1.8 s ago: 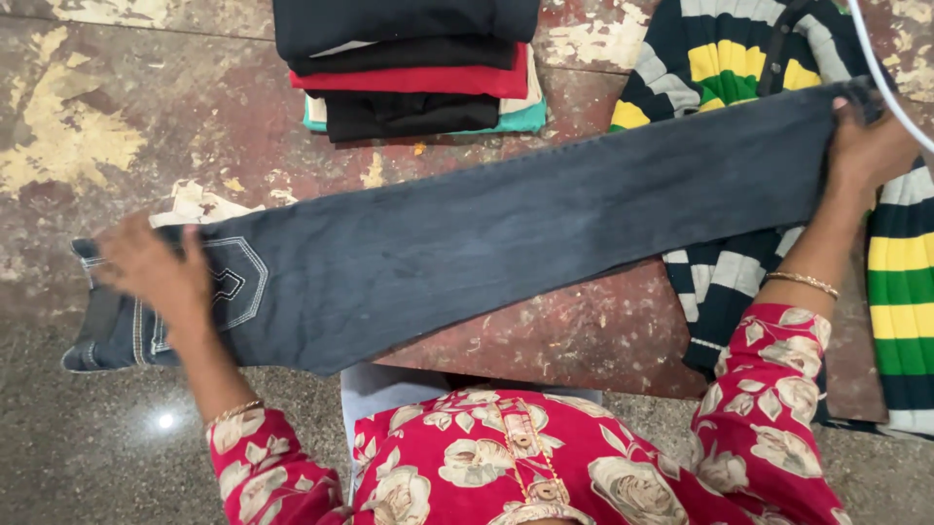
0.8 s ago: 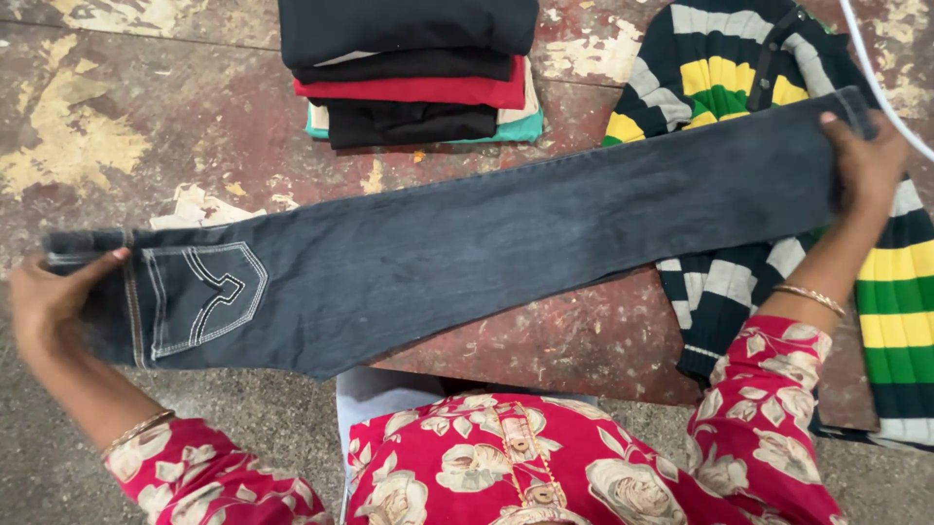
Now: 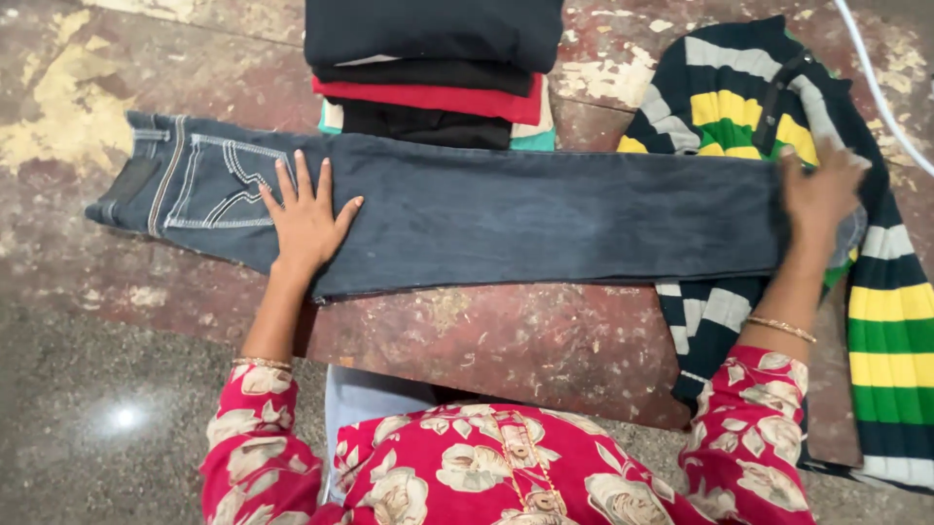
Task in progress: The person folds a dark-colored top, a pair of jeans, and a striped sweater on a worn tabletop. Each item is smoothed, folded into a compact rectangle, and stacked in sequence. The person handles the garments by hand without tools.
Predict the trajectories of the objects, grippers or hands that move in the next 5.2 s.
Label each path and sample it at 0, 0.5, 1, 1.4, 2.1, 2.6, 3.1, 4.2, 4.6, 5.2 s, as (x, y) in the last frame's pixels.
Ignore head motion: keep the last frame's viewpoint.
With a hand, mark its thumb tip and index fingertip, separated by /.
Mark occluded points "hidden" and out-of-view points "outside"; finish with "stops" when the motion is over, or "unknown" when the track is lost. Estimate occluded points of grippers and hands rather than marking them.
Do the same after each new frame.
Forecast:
blue jeans: (474, 214) (471, 216) (475, 211) (460, 211) (450, 199) (448, 200) (443, 206) (458, 203) (460, 199) (466, 204)
left hand: (361, 200)/(323, 157) (224, 180)/(177, 157) (163, 175)/(109, 161) (272, 177)/(231, 152) (264, 167)/(226, 144) (266, 168)/(227, 144) (266, 169)/(227, 146) (270, 169)/(233, 147) (270, 170)/(233, 148) (389, 246)/(374, 198)
right hand: (784, 156)/(830, 137) (753, 162)/(785, 153) (757, 160)/(787, 150) (808, 198)/(836, 207) (572, 226)/(569, 188) (588, 244)/(588, 204) (571, 246)/(578, 207) (803, 195)/(858, 184) (838, 213)/(874, 183) (539, 240)/(548, 184)

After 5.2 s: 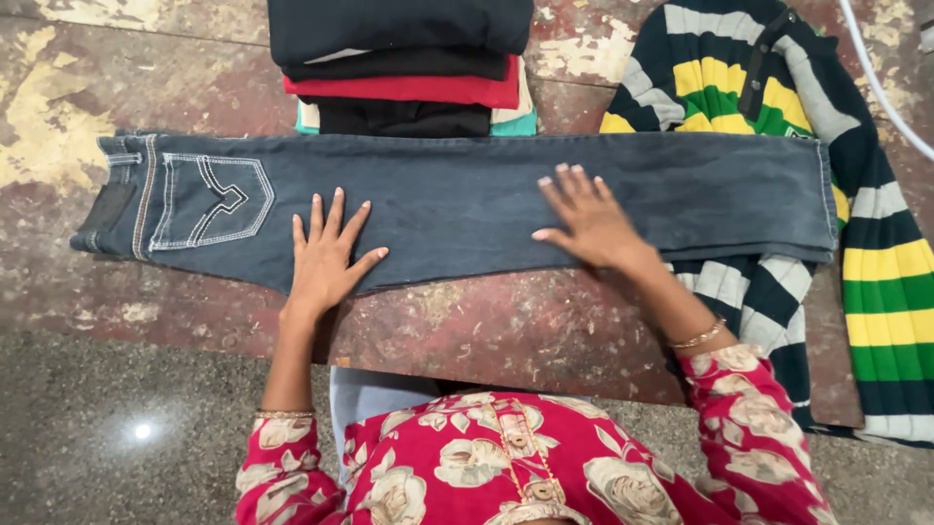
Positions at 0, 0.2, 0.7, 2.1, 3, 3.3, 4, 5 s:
blue jeans: (460, 206) (467, 206) (474, 201) (479, 198) (474, 204) (476, 200) (451, 226) (425, 174)
left hand: (385, 253)/(366, 205) (385, 252)/(364, 204) (385, 292)/(387, 258) (382, 267)/(381, 263) (260, 213)/(212, 179) (241, 191)/(188, 168) (459, 183)/(487, 180) (455, 190)/(474, 181)
right hand: (536, 238)/(543, 180) (601, 230)/(617, 176) (796, 268)/(803, 244) (842, 217)/(815, 229) (821, 220)/(847, 212) (824, 220)/(852, 219) (721, 188)/(736, 141) (609, 180)/(609, 172)

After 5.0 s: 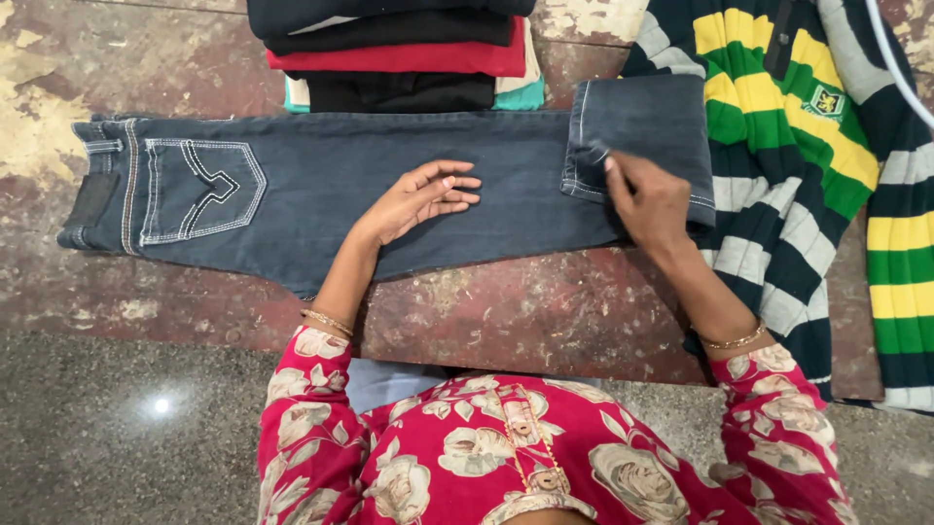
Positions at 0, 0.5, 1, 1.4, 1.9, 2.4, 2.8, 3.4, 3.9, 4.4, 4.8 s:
blue jeans: (416, 163) (396, 170) (391, 176) (383, 179) (382, 178) (384, 197) (384, 196) (454, 207) (471, 206) (461, 212) (473, 214)
left hand: (448, 179)/(468, 168) (448, 182)/(467, 170) (449, 184)/(468, 169) (448, 184)/(466, 170) (445, 181)/(464, 168) (548, 244)/(552, 194) (550, 270)/(563, 218) (584, 291)/(602, 234) (565, 289)/(577, 229) (206, 237)/(134, 254) (235, 205)/(115, 206)
right hand: (609, 163)/(609, 155) (565, 200)/(574, 160) (713, 120)/(695, 119) (597, 198)/(610, 139) (553, 241)/(547, 206) (666, 159)/(687, 163) (666, 157)/(674, 181) (734, 167)/(733, 142) (752, 162)/(748, 152) (739, 175)/(735, 174) (736, 177)/(733, 177)

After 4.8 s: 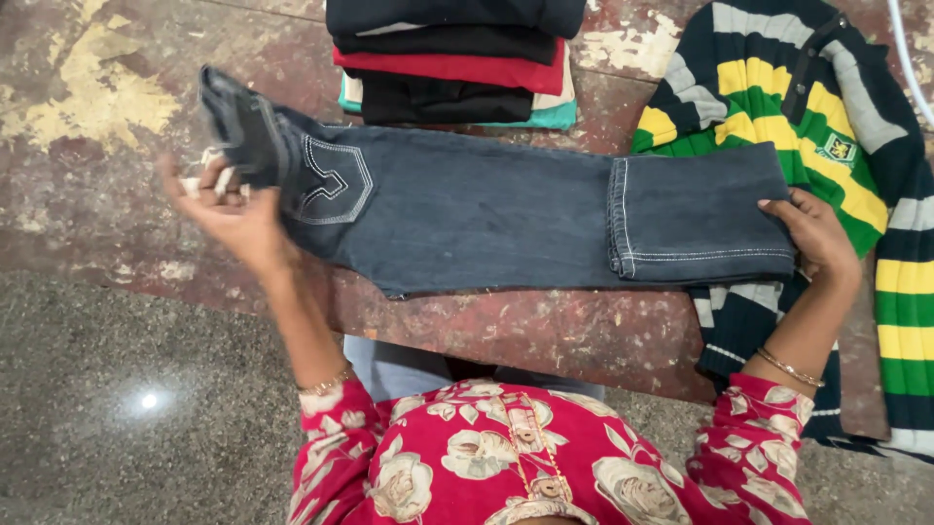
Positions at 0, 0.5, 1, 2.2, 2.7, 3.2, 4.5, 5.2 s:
blue jeans: (504, 211) (572, 214) (577, 214) (473, 199) (474, 193) (456, 201) (466, 204) (464, 207)
left hand: (279, 177)/(168, 165) (472, 264)/(506, 221) (482, 276)/(505, 240) (372, 177)/(426, 159) (371, 171)/(403, 158) (363, 200)/(338, 171) (385, 177)/(365, 157) (380, 175)/(364, 164)
right hand: (764, 203)/(761, 203) (767, 205)/(763, 204) (772, 201)/(769, 198) (485, 154)/(459, 130) (495, 229)/(485, 190) (535, 213)/(536, 168) (560, 210)/(583, 152) (559, 177)/(575, 130)

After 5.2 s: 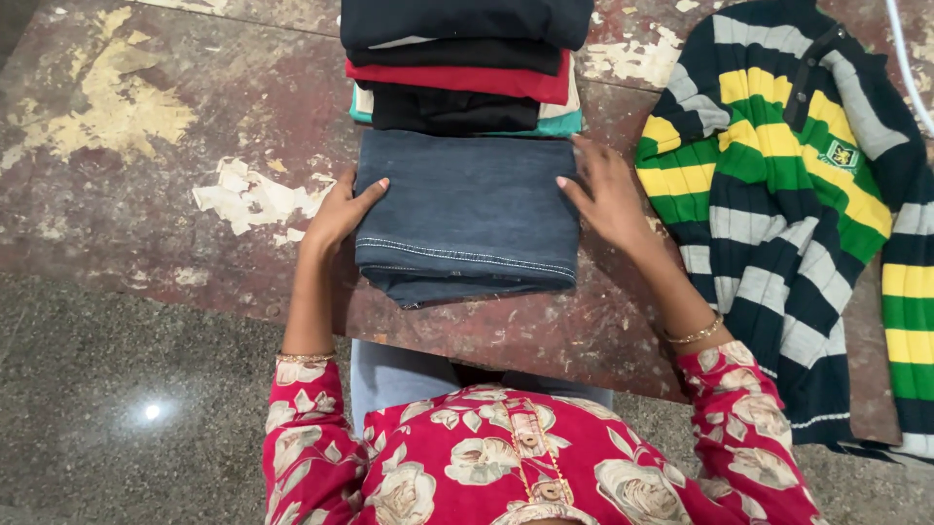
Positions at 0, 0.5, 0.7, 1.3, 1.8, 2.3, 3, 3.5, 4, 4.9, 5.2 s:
blue jeans: (468, 213) (473, 213) (473, 213) (478, 215) (439, 78) outside outside outside outside outside outside
striped sweater: (781, 197) (781, 197) (781, 197) (781, 197) (781, 197) (781, 197) (781, 197) (781, 197) (781, 197) (781, 197) (825, 159)
left hand: (385, 181)/(370, 170) (382, 183)/(376, 190) (389, 181)/(393, 194) (398, 222)/(412, 214) (319, 95)/(316, 46) outside outside outside unknown
right hand: (562, 183)/(578, 136) (549, 192)/(577, 144) (554, 201)/(584, 144) (570, 201)/(562, 198) (617, 50)/(596, 32) outside outside outside outside (681, 117)/(715, 64) (709, 127)/(727, 102)

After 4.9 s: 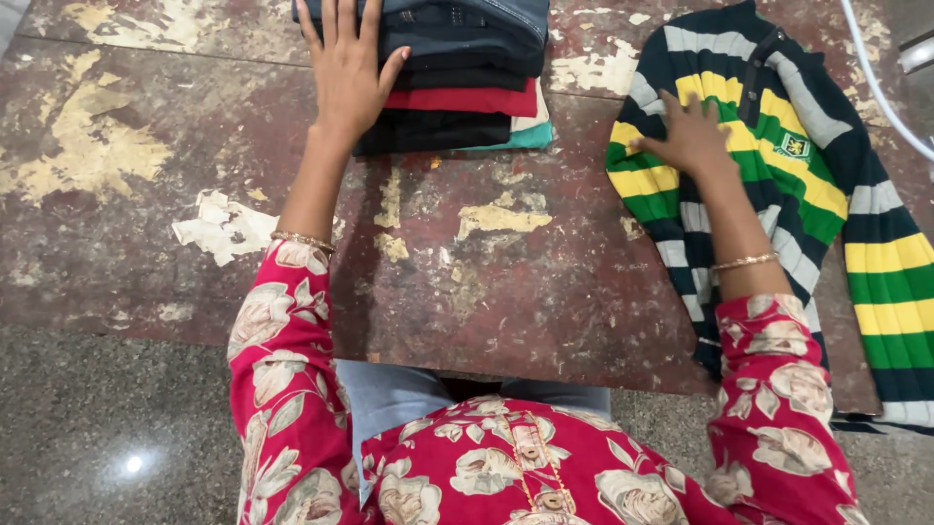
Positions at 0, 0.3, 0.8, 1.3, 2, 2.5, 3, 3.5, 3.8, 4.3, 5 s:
striped sweater: (759, 187) (758, 189) (753, 198) (741, 222) (692, 282) (672, 287) (607, 343) (544, 312) (512, 327) (503, 329) (484, 312)
left hand: (404, 47)/outside (404, 51)/outside (430, 143)/(410, 82) (493, 221)/(488, 172) (545, 298)/(542, 280) (529, 298)/(530, 278) (462, 286)/(475, 283) (396, 289)/(409, 272) (322, 319)/(345, 238) (304, 329)/(319, 231) (197, 333)/(175, 307)
right hand: (635, 144)/(662, 94) (662, 152)/(676, 128) (719, 137)/(729, 131) (663, 224)/(657, 203) (691, 208)/(733, 150) (669, 229)/(674, 200) (462, 393)/(460, 366) (653, 356)/(635, 321) (586, 321)/(612, 244) (645, 319)/(646, 282) (685, 304)/(710, 254)

